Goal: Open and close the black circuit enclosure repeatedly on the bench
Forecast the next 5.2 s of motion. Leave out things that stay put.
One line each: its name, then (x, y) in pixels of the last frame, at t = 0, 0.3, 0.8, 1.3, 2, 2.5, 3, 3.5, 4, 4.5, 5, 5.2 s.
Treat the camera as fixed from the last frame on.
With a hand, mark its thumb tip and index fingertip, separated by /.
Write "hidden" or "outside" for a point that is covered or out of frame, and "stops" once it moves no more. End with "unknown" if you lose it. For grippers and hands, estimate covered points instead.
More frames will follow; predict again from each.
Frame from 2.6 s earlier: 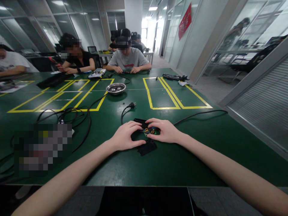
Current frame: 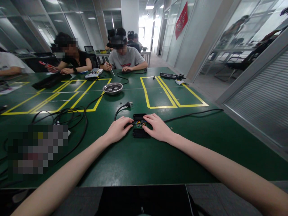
green circuit board with attached power cord: (140, 125) (141, 125) (141, 124) (141, 124) (141, 128) (142, 132) (142, 131) (142, 127) stops
black plastic enclosure lid: (140, 116) (140, 116) (140, 116) (140, 116) (140, 116) (140, 116) (140, 116) (140, 116) (141, 119) (141, 122) stops
left hand: (132, 125)/(133, 125) (132, 125)/(133, 125) (132, 125)/(133, 125) (132, 125)/(133, 124) (130, 127)/(128, 129) (131, 131)/(131, 132) (132, 127)/(133, 130) (133, 124)/(133, 126) (137, 130)/(137, 122) (137, 133)/(136, 123) (136, 133)/(139, 117) (136, 134)/(138, 120)
right hand: (143, 126)/(139, 120) (142, 126)/(141, 119) (142, 125)/(141, 120) (144, 124)/(142, 118) (153, 126)/(149, 127) (152, 129)/(152, 131) (148, 124)/(152, 129) (148, 119)/(150, 119) (146, 120)/(144, 121) (148, 121)/(144, 119) (147, 123)/(145, 119) (147, 126)/(148, 123)

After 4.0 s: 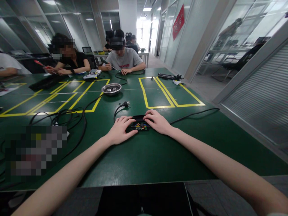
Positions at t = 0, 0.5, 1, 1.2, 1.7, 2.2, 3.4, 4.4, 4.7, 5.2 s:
black plastic enclosure lid: (139, 118) (140, 122) (140, 121) (141, 122) (141, 122) (141, 121) (140, 126) (141, 126) (141, 127) (139, 126)
left hand: (136, 130)/(136, 122) (136, 133)/(135, 123) (135, 133)/(138, 117) (135, 134)/(137, 120) (135, 134)/(138, 119) (135, 134)/(137, 117) (136, 129)/(136, 126) (139, 132)/(139, 123) (138, 131)/(138, 124) (138, 126)/(140, 128)
right hand: (145, 120)/(143, 121) (147, 121)/(143, 119) (146, 123)/(144, 119) (146, 126)/(146, 123) (145, 123)/(146, 122) (144, 122)/(145, 121) (145, 131)/(140, 126) (143, 131)/(140, 126) (143, 132)/(140, 127) (147, 128)/(138, 126)

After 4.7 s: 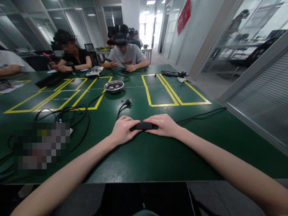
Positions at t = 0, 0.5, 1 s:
right hand: (146, 130)/(143, 125) (150, 126)/(141, 124) (146, 129)/(142, 123)

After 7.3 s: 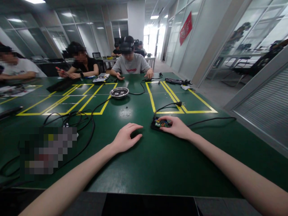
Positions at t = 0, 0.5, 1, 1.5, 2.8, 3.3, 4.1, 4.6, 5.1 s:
green circuit board with attached power cord: (163, 124) (151, 136) (151, 137) (149, 135) (148, 133) (147, 133) (148, 133) (148, 133) (149, 138)
black plastic enclosure lid: (158, 119) (146, 131) (147, 124) stops
black plastic enclosure base: (157, 127) (149, 148) (149, 148) (149, 148) (149, 148) (147, 144) stops
left hand: (141, 135)/(144, 130) (145, 144)/(147, 135) (144, 143)/(149, 130) (141, 136)/(143, 135) (142, 137)/(142, 132) (142, 135)/(142, 132) (141, 136)/(142, 131) (140, 132)/(140, 131) (134, 128)/(124, 139)
right hand: (161, 128)/(157, 121) (151, 140)/(147, 135) (151, 141)/(146, 131) (150, 143)/(146, 132) (155, 133)/(154, 131) (150, 150)/(151, 142) (155, 134)/(152, 128) (156, 133)/(158, 133) (161, 136)/(159, 139)

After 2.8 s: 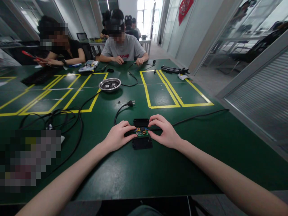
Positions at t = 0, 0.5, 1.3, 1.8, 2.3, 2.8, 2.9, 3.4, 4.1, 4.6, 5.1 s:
green circuit board with attached power cord: (142, 132) (141, 132) (142, 132) (142, 131) (143, 139) (143, 141) (142, 140) (143, 140) (142, 139) (142, 136) (142, 136)
black plastic enclosure base: (142, 144) (141, 142) (143, 142) (143, 142) (143, 142) (143, 142) (142, 141) (142, 141) (141, 139) stops
left hand: (136, 135)/(136, 129) (135, 133)/(136, 129) (135, 133)/(136, 128) (134, 130)/(134, 129) (127, 127)/(116, 139) (128, 131)/(118, 141) (127, 130)/(118, 140) (131, 131)/(125, 139) (132, 129)/(126, 137) (135, 131)/(135, 123) (137, 141)/(136, 130)
right hand: (149, 131)/(148, 129) (144, 148)/(145, 140) (149, 130)/(146, 125) (151, 130)/(153, 130) (156, 134)/(153, 137) (153, 135)/(154, 139) (153, 135)/(154, 138) (151, 129)/(158, 135) (151, 128)/(155, 135) (149, 124)/(143, 121) (148, 127)/(145, 126)

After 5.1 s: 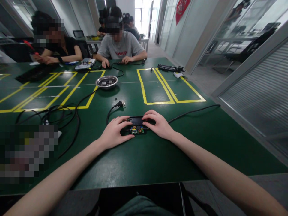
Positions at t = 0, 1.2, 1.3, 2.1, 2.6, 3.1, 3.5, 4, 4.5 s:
black plastic enclosure lid: (136, 121) (136, 122) (137, 124) (137, 128) stops
left hand: (133, 136)/(132, 125) (132, 135)/(135, 119) (132, 135)/(135, 121) (133, 135)/(134, 126) (135, 133)/(136, 126) (138, 136)/(135, 129) (137, 135)/(136, 127) stops
right hand: (143, 122)/(141, 121) (144, 125)/(140, 122) (143, 126)/(139, 121) (143, 135)/(139, 128) (140, 133)/(138, 127) (138, 136)/(135, 128) (138, 136)/(138, 128) (142, 134)/(141, 130) (141, 133)/(138, 127)

